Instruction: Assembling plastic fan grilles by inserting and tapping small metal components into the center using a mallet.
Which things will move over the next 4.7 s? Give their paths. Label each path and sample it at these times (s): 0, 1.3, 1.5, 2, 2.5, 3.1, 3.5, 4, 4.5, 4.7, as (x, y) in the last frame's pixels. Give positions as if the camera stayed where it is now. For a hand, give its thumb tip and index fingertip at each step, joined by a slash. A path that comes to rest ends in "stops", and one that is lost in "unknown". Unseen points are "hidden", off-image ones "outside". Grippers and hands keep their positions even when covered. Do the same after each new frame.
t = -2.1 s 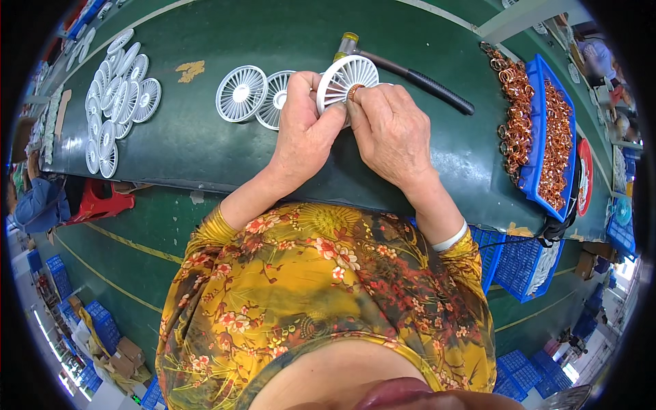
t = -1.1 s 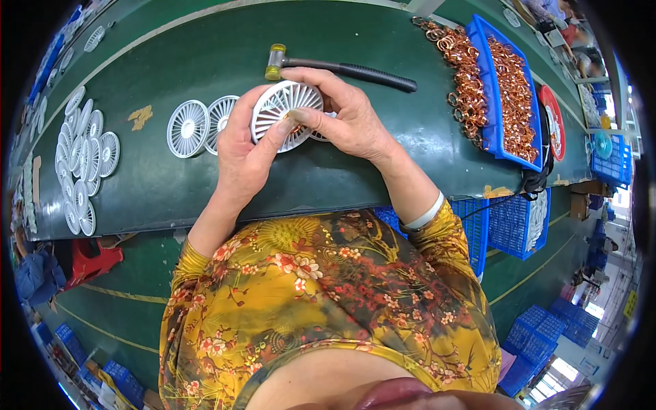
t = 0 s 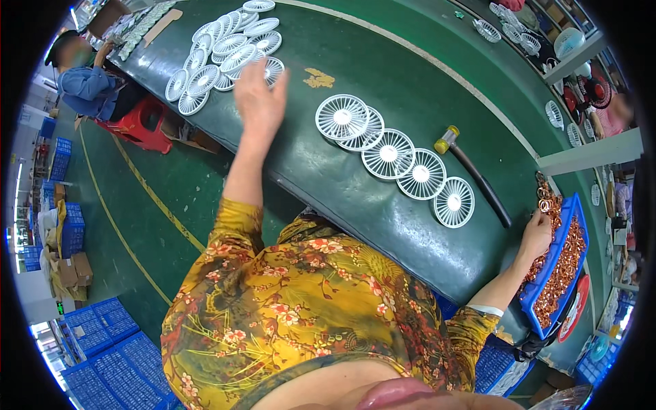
white round fan grille: (242, 61) (437, 168) (438, 174) (435, 199) (434, 216) (487, 239) (483, 229) stops
small copper ring: (544, 206) (447, 185) (442, 177) hidden hidden hidden hidden hidden hidden hidden
left hand: (284, 73)/(263, 60) (427, 146)/(433, 152) (433, 162)/(436, 154) (439, 185)/(445, 172) (433, 213)/(443, 184) (474, 248)/(495, 246) (463, 246)/(483, 237) (297, 81)/(274, 65) (272, 69)/(250, 65) (271, 71)/(251, 67)
right hand: (537, 208)/(537, 216) (438, 195)/(450, 193) (433, 188)/(442, 186) (424, 207)/(438, 190) (428, 222)/(429, 203) (526, 202)/(529, 210) (532, 207)/(533, 213) (518, 206)/(521, 215) stops

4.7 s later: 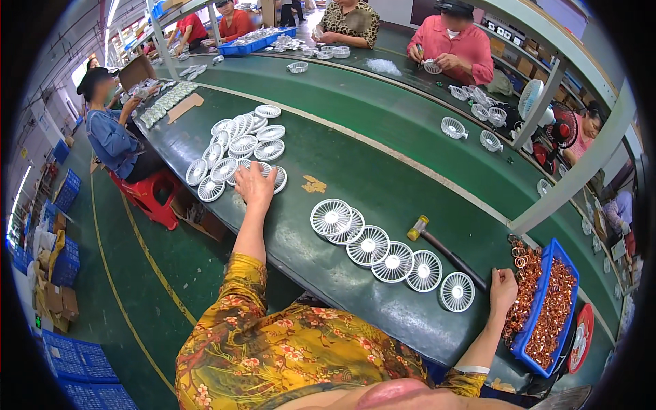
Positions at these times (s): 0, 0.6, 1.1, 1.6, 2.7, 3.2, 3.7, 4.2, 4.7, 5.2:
mallet with yellow head and black handle: (448, 253) (448, 253) (448, 253) (448, 253) (448, 253) (448, 253) (450, 252) (460, 251) (498, 320) (495, 322)
white round fan grille: (257, 172) (261, 180) (272, 187) (275, 184) (427, 266) (419, 287) (328, 199) (295, 204) stops
small copper ring: hidden (498, 268) (487, 265) (471, 267) (425, 264) hidden hidden hidden hidden hidden
left hand: (275, 173)/(258, 167) (270, 169)/(248, 167) (273, 182)/(259, 185) (272, 178)/(269, 181) (410, 261)/(414, 252) (404, 281)/(415, 259) (324, 204)/(319, 183) (312, 210)/(306, 192) (442, 307)/(468, 267) (450, 310)/(473, 263)
right hand: (496, 270)/(499, 276) (498, 268)/(501, 272) (481, 269)/(484, 270) (467, 273)/(471, 272) (418, 271)/(425, 271) (411, 288)/(415, 277) (451, 259)/(457, 246) (463, 266)/(470, 262) (486, 354)/(495, 339) (477, 352)/(488, 336)

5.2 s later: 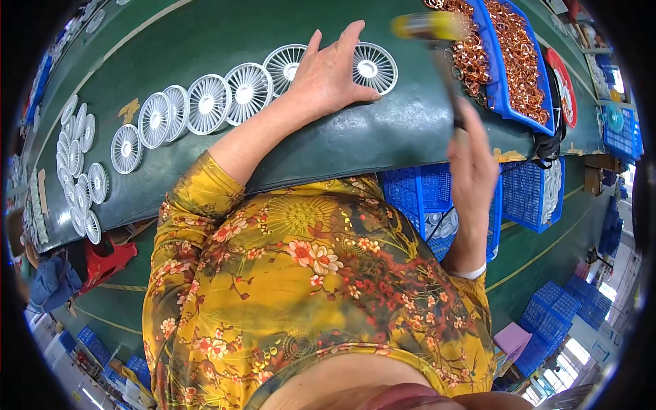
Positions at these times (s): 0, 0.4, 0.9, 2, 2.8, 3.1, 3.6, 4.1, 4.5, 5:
mallet with yellow head and black handle: (448, 82) (379, 135) (368, 94) (333, 83) (326, 59) (294, 112) (301, 71) (291, 106) (280, 101) (260, 141)
white round fan grille: (155, 120) (155, 120) (155, 120) (155, 120) (218, 103) (245, 103) (247, 97) (251, 69) (240, 62) (240, 62)
white round fan grille: (174, 114) (174, 114) (174, 114) (174, 114) (174, 114) (174, 114) (172, 108) (201, 126) (216, 125) (223, 82)
white round fan grille: (207, 105) (207, 105) (207, 105) (243, 101) (266, 20) (238, 19) stops
white round fan grille: (290, 71) (297, 72) (328, 77) (350, 5) stops
white round fan grille: (368, 70) (387, 40) stops
left hand: (375, 95)/(362, 25) (301, 100)/(299, 28) (326, 107)/(321, 27) (261, 128)/(234, 55) (234, 122)/(190, 67) (271, 124)/(220, 61) (193, 120)/(146, 83) (221, 143)/(175, 96) (235, 142)/(183, 97) (164, 139)/(112, 131)
right hand: (449, 132)/(450, 105) (417, 157)/(409, 136) (400, 128)/(396, 102) (370, 118)/(362, 94) (358, 90)/(356, 73) (340, 128)/(328, 104) (340, 106)/(331, 81) (335, 120)/(325, 99) (322, 118)/(307, 93) (294, 143)/(281, 126)

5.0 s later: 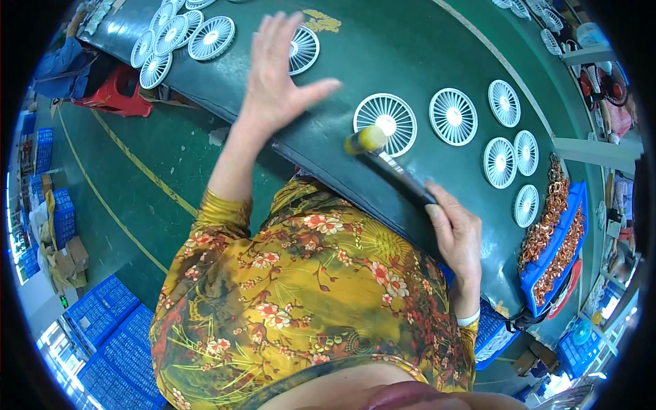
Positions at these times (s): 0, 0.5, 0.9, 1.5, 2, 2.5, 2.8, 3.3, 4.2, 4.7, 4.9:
mallet with yellow head and black handle: (400, 172) (389, 128) (477, 175) (508, 60) (494, 59) (489, 69) (492, 72) (497, 85) (511, 140) (514, 166) (514, 166)
white round fan grille: (385, 125) (385, 125) (385, 125) outside outside stops
white round fan grille: (504, 104) (504, 104) (504, 104) (501, 0) outside stops
white round fan grille: (500, 163) (500, 163) (500, 163) (515, 60) outside stops
white round fan grille: (526, 153) (526, 153) (526, 153) (525, 47) (501, 15) stops
white round fan grille: (526, 206) (526, 206) (526, 206) (544, 87) (526, 29) stops
white round fan grille: (294, 49) (354, 98) (368, 110) (481, 31) outside stops
white round fan grille: hidden hidden hidden (108, 76) (108, 76) (161, 67) (301, 54) (373, 72) (373, 72) (373, 72) (379, 95)
white round fan grille: hidden hidden hidden (146, 73) (146, 73) (185, 71) (326, 47) (354, 59) stops
white round fan grille: hidden hidden hidden hidden hidden (162, 105) (275, 94) (314, 103) stops
white round fan grille: hidden hidden hidden hidden (123, 59) (160, 48) (232, 28) (292, 39) stops
white round fan grille: hidden hidden hidden hidden hidden hidden (286, 8) (343, 13) stops
bunch of white round fan grilles: hidden hidden hidden (120, 10) (120, 10) (120, 10) (120, 10) outside (267, 9) (275, 16) (275, 16)
left hand: (333, 84)/(304, 21) (360, 130)/(345, 51) (368, 142)/(360, 72) (480, 69)/(484, 39) outside (168, 69)/(145, 67) (298, 63)/(260, 31) outside (267, 17)/outside (346, 109)/(340, 71) (351, 111)/(339, 87)
right hand: (427, 204)/(428, 184) (420, 167)/(426, 146) (472, 203)/(483, 205) (511, 86)/(526, 97) (499, 84)/(513, 90) (494, 90)/(509, 98) (498, 94)/(512, 101) (502, 105)/(516, 110) (502, 148)/(509, 155) (534, 155)/(540, 160) (532, 155)/(532, 159)

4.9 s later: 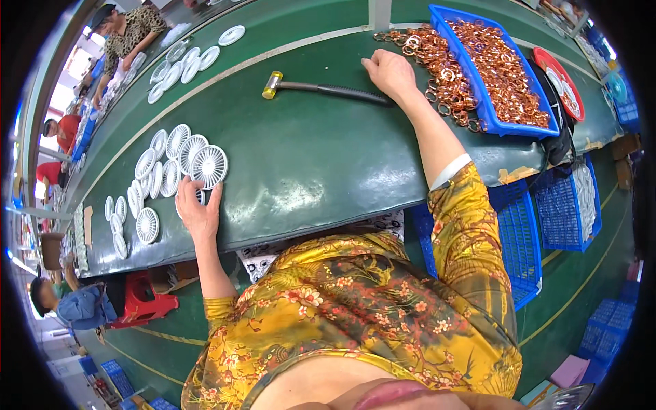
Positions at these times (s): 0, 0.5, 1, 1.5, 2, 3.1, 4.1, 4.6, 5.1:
white round fan grille: (208, 166) (197, 165) (280, 171) (284, 171) (292, 173) (304, 190) (296, 159) stops
white round fan grille: (193, 155) (193, 155) (193, 155) (193, 155) (193, 155) (193, 155) (193, 155) (180, 168) (288, 177)
small copper ring: hidden (365, 64) (301, 167) (291, 169) (297, 169) (305, 189) hidden hidden hidden
small copper ring: hidden hidden hidden hidden hidden hidden (441, 96) (392, 118) (298, 180)
left hand: (216, 187)/(199, 182) (203, 172)/(199, 171) (255, 169)/(272, 158) (288, 186)/(277, 169) (289, 186)/(281, 166) (289, 200)/(291, 171) (225, 165)/(191, 154) (188, 174)/(180, 169) (260, 177)/(279, 164)
right hand: (367, 59)/(378, 60) (367, 67)/(374, 66) (299, 183)/(304, 175) (291, 178)/(299, 176) (298, 180)/(300, 175) (308, 198)/(303, 179) (438, 86)/(450, 95) (384, 127)/(390, 123) (299, 193)/(301, 186)

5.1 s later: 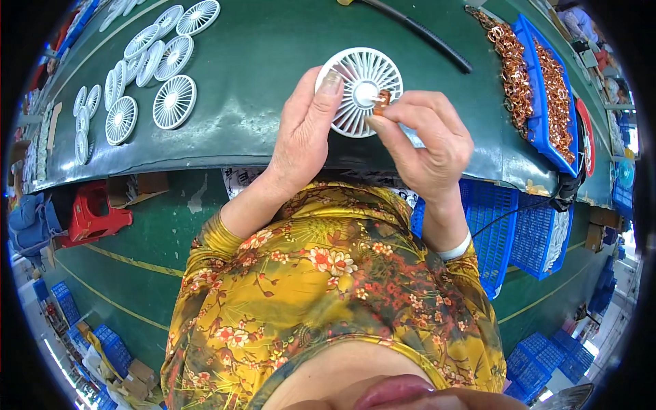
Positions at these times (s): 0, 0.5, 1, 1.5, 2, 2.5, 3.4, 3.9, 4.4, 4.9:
white round fan grille: (361, 92) (355, 96) (365, 135) (312, 84) (303, 72) stops
white round fan grille: (174, 101) (174, 101) (174, 101) (174, 101) (174, 101) (184, 108) (334, 105) (356, 148) (390, 208) (460, 129)
small copper ring: (381, 101) (363, 96) (363, 135) (324, 86) hidden hidden hidden hidden hidden hidden
small copper ring: hidden hidden hidden hidden (492, 102) (467, 103) (346, 105) hidden hidden hidden
left hand: (331, 77)/(350, 73) (341, 99)/(340, 73) (355, 127)/(360, 99) (316, 96)/(298, 64) (267, 81)/(235, 52) (197, 97)/(157, 97) (329, 100)/(324, 86) (349, 138)/(353, 113) (387, 218)/(405, 165) (434, 142)/(464, 125)
right hand: (372, 117)/(386, 110) (362, 104)/(372, 100) (363, 153)/(365, 123) (482, 95)/(492, 88) (495, 94)/(497, 104) (472, 96)/(477, 101) (346, 120)/(354, 115) (356, 164)/(353, 134) (392, 228)/(381, 205) (517, 114)/(522, 117)

